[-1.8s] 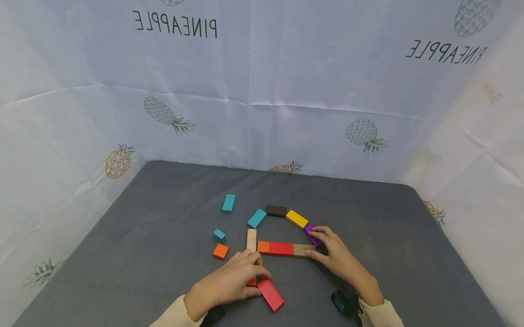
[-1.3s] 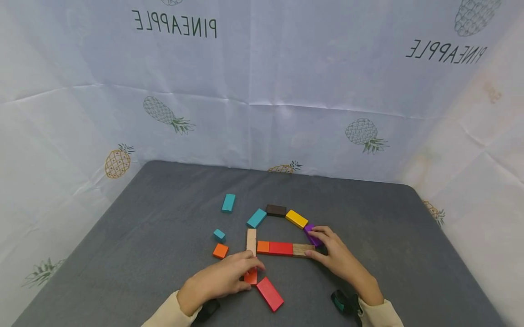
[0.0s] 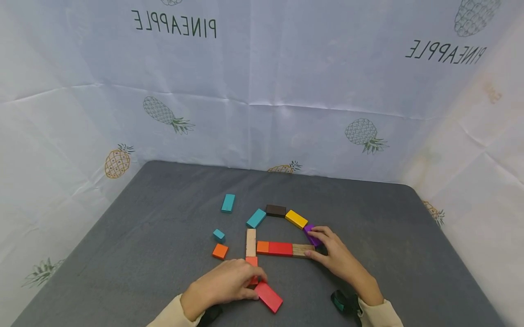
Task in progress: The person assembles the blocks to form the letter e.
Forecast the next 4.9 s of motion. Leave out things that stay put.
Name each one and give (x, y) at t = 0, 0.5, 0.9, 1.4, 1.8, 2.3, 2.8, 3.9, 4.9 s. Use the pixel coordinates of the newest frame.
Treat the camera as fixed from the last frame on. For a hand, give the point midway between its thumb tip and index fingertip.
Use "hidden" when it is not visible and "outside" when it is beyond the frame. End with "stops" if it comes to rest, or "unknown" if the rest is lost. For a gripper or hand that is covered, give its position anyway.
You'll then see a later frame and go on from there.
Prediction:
long teal block: (228, 203) (228, 203) (228, 203) (228, 203) (228, 203) (230, 202) (232, 209) (240, 220) (265, 249)
left hand: (263, 296) (247, 257) (241, 240) (234, 223) (232, 215) (231, 212) (229, 219) (238, 224) (263, 254)

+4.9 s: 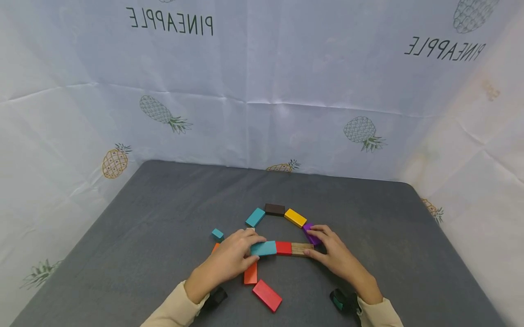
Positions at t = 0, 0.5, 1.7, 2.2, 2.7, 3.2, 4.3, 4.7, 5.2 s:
long teal block: (264, 249) (277, 267) (298, 306) (296, 309) stops
left hand: (262, 254) (276, 272) (297, 314) (291, 312) (268, 288) (280, 305) (288, 317) (285, 314) (257, 266)

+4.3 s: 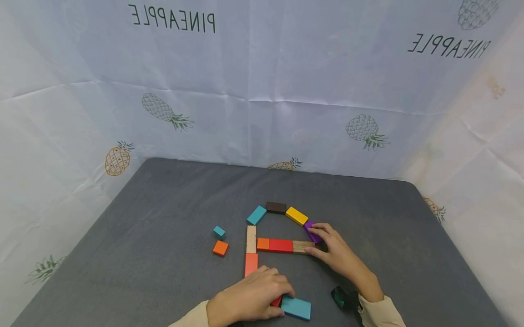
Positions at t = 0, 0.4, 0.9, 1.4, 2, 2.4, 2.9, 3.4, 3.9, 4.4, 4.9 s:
small teal square block: (219, 233) (219, 233) (219, 233) (220, 232) (220, 232) (221, 227) (238, 237) (258, 251) (273, 264) (295, 282) (314, 303)
left hand: (289, 314) (286, 311) (258, 263) (233, 241) (219, 236) (222, 233) (244, 243) (264, 258) (277, 272) (300, 290) (319, 311)

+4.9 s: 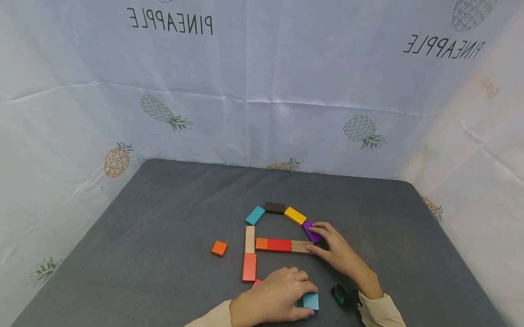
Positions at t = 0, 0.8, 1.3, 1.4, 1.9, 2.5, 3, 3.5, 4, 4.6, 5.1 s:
small teal square block: (311, 302) (314, 313) (317, 316) (319, 316) (316, 315) stops
small orange square block: (219, 248) (219, 248) (219, 248) (219, 248) (219, 248) (219, 248) (219, 248) hidden hidden (228, 242) (228, 240)
left hand: (317, 310) (320, 322) (318, 324) (318, 325) (314, 326) (286, 278) (272, 268) (253, 254) (233, 251) (229, 251) (230, 247)

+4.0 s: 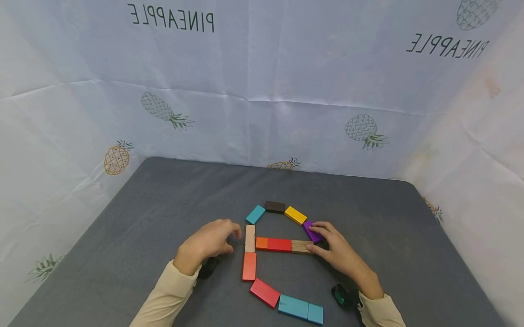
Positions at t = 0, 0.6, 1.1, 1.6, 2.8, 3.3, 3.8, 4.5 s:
small orange square block: hidden (228, 242) (228, 239) (239, 237) (280, 269) (297, 286) (323, 309) (333, 321)
left hand: (233, 251) (228, 251) (230, 246) (243, 242) (286, 276) (305, 294) (330, 317) outside

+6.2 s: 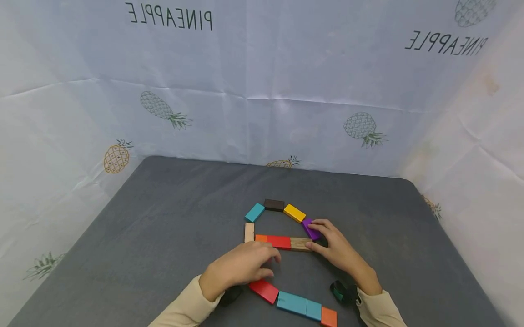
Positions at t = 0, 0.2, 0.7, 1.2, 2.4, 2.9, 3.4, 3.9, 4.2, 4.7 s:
left hand: (276, 278) (272, 279) (285, 307) (280, 299) (266, 276) (290, 309) (283, 309) (284, 309) (309, 316) outside

